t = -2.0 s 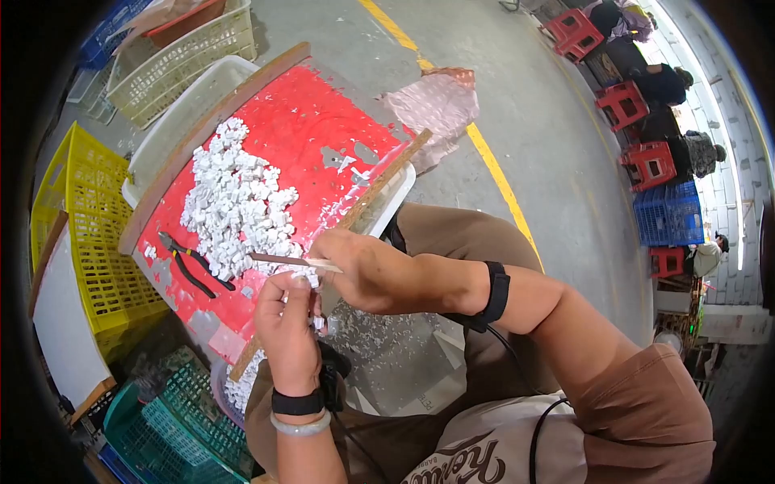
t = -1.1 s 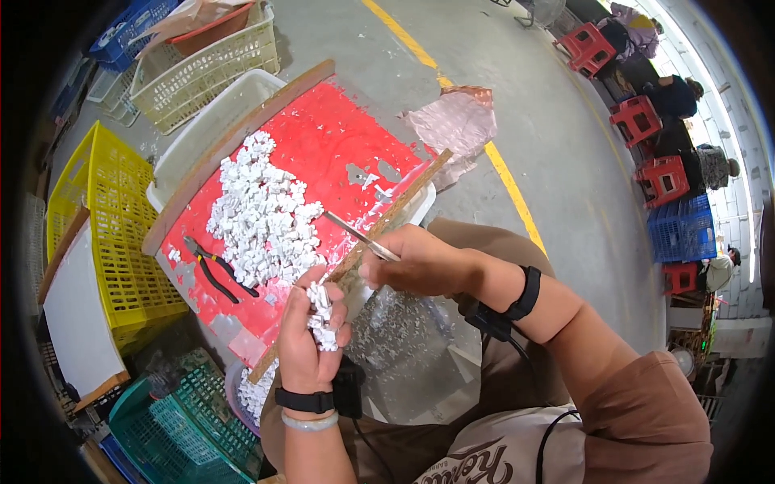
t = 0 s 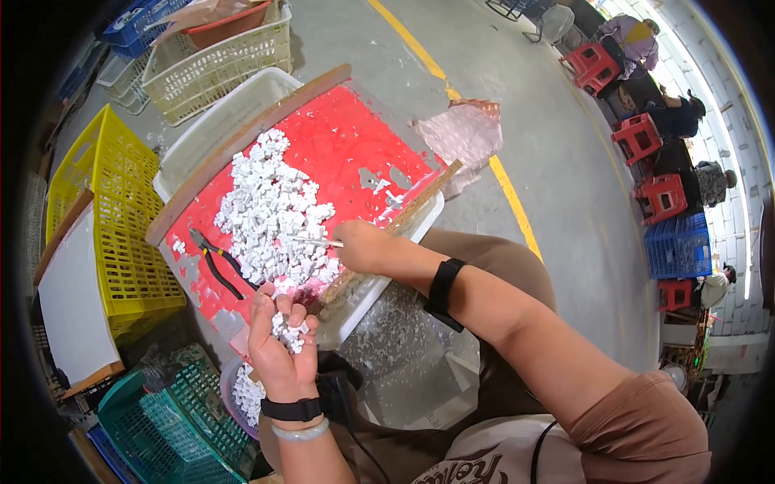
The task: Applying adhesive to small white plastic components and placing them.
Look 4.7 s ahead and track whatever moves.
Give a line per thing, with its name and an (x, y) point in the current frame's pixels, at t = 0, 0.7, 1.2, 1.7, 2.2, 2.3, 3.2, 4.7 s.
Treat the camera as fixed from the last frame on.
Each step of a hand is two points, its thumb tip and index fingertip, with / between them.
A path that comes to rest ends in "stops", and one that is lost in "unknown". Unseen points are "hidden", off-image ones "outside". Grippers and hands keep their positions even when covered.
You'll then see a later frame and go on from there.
hand file with taped blade handle: (339, 244) (345, 273) (379, 252) (371, 268) (375, 258) (378, 252) (380, 250) (376, 241)
handful of white plastic pieces: (289, 333) (324, 316) (321, 315) (329, 310) (336, 312) (332, 314) (343, 309) (348, 322)
small white plastic piece: hidden (332, 289) (344, 296) (353, 288) (359, 295) (361, 287) (348, 273) (347, 286)
left hand: (261, 297)/(271, 296) (332, 290)/(337, 290) (340, 298)/(342, 282) (352, 296)/(350, 285) (355, 296)/(355, 285) (352, 294)/(349, 280) (347, 286)/(342, 273) (340, 294)/(337, 280)
right hand: (346, 248)/(346, 247) (345, 284)/(349, 278) (367, 274)/(370, 283) (367, 288)/(368, 281) (364, 275)/(370, 278) (366, 272)/(361, 272) (362, 282)/(353, 269) (361, 263)/(360, 268)

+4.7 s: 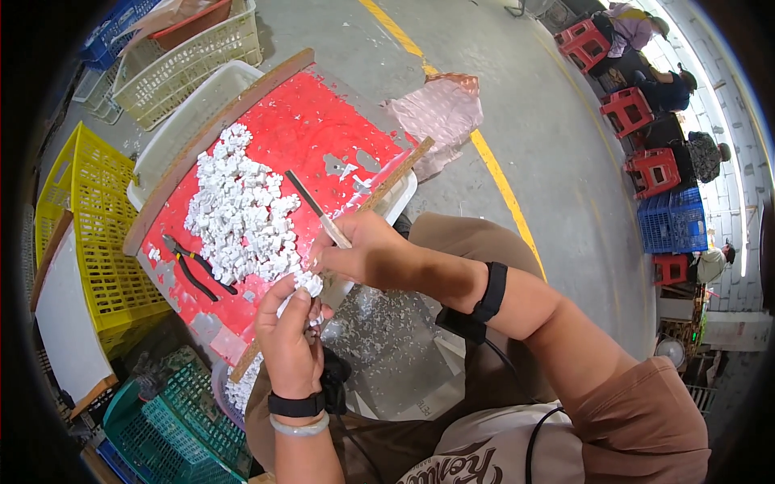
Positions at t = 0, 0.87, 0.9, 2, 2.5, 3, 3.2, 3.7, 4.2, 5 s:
hand file with taped blade handle: (335, 234) (369, 207) (384, 186) (399, 222) (405, 215) (396, 224) (396, 223) (390, 193) (375, 210) (368, 228)
handful of white plastic pieces: (312, 321) (320, 327) (317, 327) (312, 319) (309, 314) (302, 309) (302, 307) (224, 378) (281, 433) hidden
left hand: (301, 292)/(298, 277) (306, 284)/(326, 279) (304, 285)/(324, 279) (296, 285)/(306, 289) (291, 287)/(302, 274) (282, 289)/(292, 271) (278, 284)/(291, 269) (183, 356)/(197, 348) (263, 436)/(267, 428) (250, 431)/(254, 427)
right hand: (321, 258)/(321, 263) (335, 242)/(328, 251) (340, 224)/(330, 239) (357, 244)/(347, 261) (364, 230)/(355, 251) (354, 231)/(347, 247) (355, 244)/(348, 252) (357, 188)/(341, 206) (347, 204)/(334, 220) (334, 225)/(329, 246)

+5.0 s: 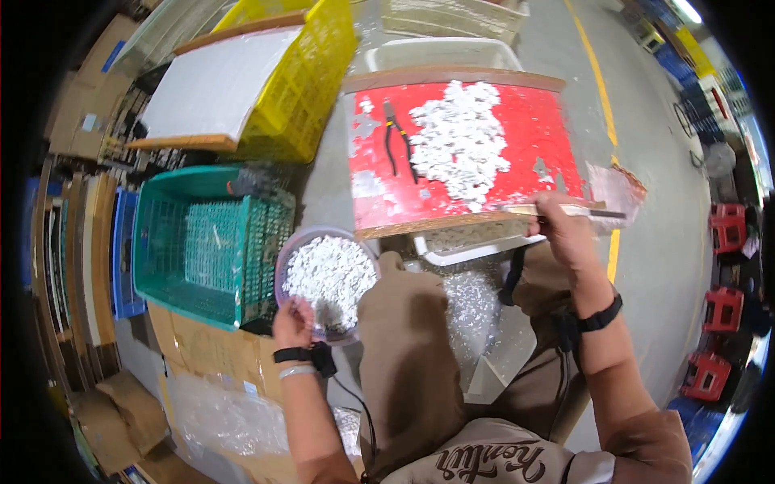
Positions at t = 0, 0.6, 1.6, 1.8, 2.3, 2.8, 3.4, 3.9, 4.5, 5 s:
hand file with taped blade handle: (564, 211) (501, 203) (528, 196) (526, 207) (518, 207) (502, 211) (530, 215) (539, 209) (588, 212) (584, 236)
small white plastic piece: hidden hidden (486, 200) (494, 208) (495, 208) (492, 212) (501, 216) (498, 215) (489, 208) (491, 209)
left hand: (289, 298)/(295, 298) (451, 196)/(459, 193) (473, 202)/(472, 194) (485, 211)/(486, 203) (487, 209)/(488, 206) (485, 209)/(491, 209) (492, 214)/(497, 204) (496, 217)/(499, 206) (484, 205)/(495, 200) (483, 206)/(496, 204)
right hand: (548, 192)/(530, 203) (497, 205)/(492, 204) (503, 205)/(501, 210) (514, 213)/(513, 217) (513, 212)/(513, 208) (504, 227)/(507, 214) (521, 218)/(521, 222) (532, 212)/(532, 217) (594, 189)/(566, 209) (558, 232)/(548, 217)

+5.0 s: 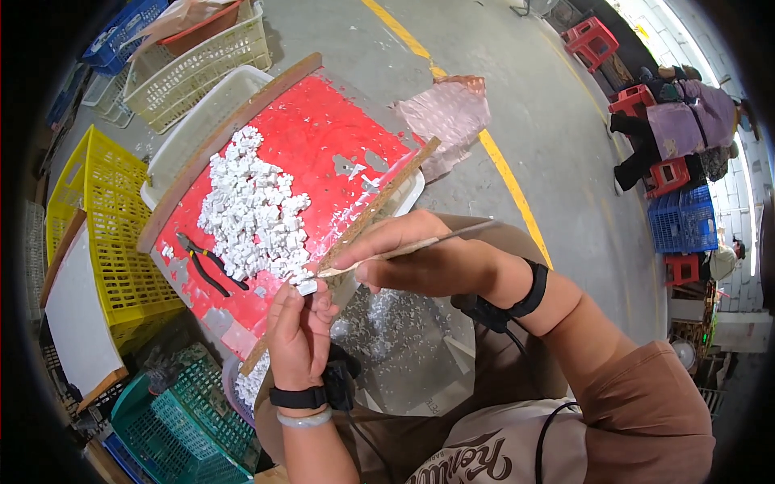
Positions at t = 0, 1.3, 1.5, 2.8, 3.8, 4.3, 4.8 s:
hand file with taped blade handle: (406, 249) (403, 242) (397, 256) (353, 272) (304, 237) (336, 243) (327, 255)
small white plastic piece: (304, 282) (294, 282) (296, 281) (286, 298) (285, 313) hidden hidden
small white plastic piece: hidden hidden hidden hidden (295, 272) (304, 276) (312, 273)
left hand: (292, 289)/(306, 270) (284, 289)/(292, 265) (286, 288)/(293, 267) (271, 296)/(280, 276) (271, 291)/(276, 279) (300, 283)/(301, 273) (306, 282)/(307, 273)
right hand: (367, 277)/(347, 267) (365, 268)/(349, 262) (365, 276)/(352, 270) (375, 296)/(391, 296) (295, 269)/(293, 253) (318, 270)/(318, 266) (326, 266)/(326, 260)

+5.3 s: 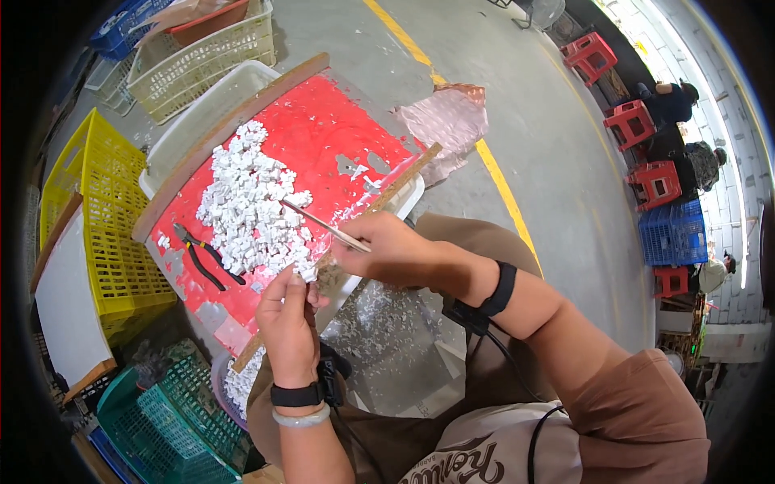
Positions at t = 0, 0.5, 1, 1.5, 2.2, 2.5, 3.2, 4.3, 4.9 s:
hand file with taped blade handle: (348, 238) (348, 239) (390, 215) (414, 252) (410, 241) (408, 260) (406, 248) (311, 226) (331, 236)
small white plastic piece: hidden hidden (305, 306) (306, 307) (305, 309) (303, 309) (298, 308) (259, 322) hidden
small white plastic piece: (305, 271) (317, 269) (303, 275) (307, 277) (306, 278) (307, 278) (296, 276) (267, 307) hidden
left hand: (295, 276)/(302, 263) (303, 274)/(309, 265) (290, 278)/(306, 267) (288, 278)/(307, 273) (289, 280)/(306, 276) (294, 281)/(308, 275) (285, 280)/(296, 264) (255, 303)/(251, 274) (307, 280)/(306, 271)
right hand: (342, 262)/(344, 259) (331, 264)/(327, 259) (361, 202)/(344, 242) (364, 275)/(346, 268) (363, 253)/(353, 262) (359, 274)/(347, 271) (358, 263)/(348, 269) (311, 232)/(317, 227) (320, 267)/(321, 265)

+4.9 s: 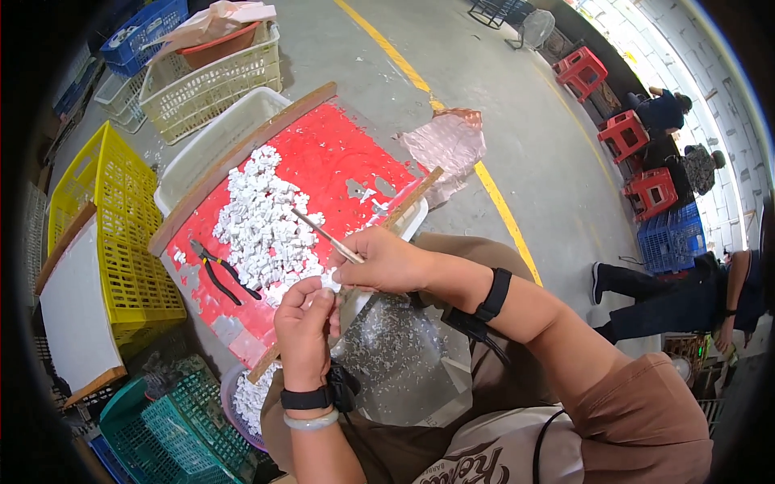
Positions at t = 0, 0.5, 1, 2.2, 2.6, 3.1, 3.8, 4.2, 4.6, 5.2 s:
hand file with taped blade handle: (346, 252) (355, 256) (345, 268) (407, 243) (400, 259) (366, 265) (375, 265) (360, 252) (364, 264) (357, 270)
small white plastic piece: (331, 281) (327, 281) (329, 283) (318, 281) (312, 287) (321, 283) (320, 284) (338, 287) (328, 288) (329, 285)
right hand: (336, 279)/(337, 278) (343, 279)/(342, 275) (349, 275)/(349, 270) (376, 252)/(370, 263) (375, 261)/(372, 260) (347, 277)/(348, 270) (375, 311)/(375, 305) (347, 278)/(344, 278) (350, 286)/(346, 281) (353, 279)/(353, 270)

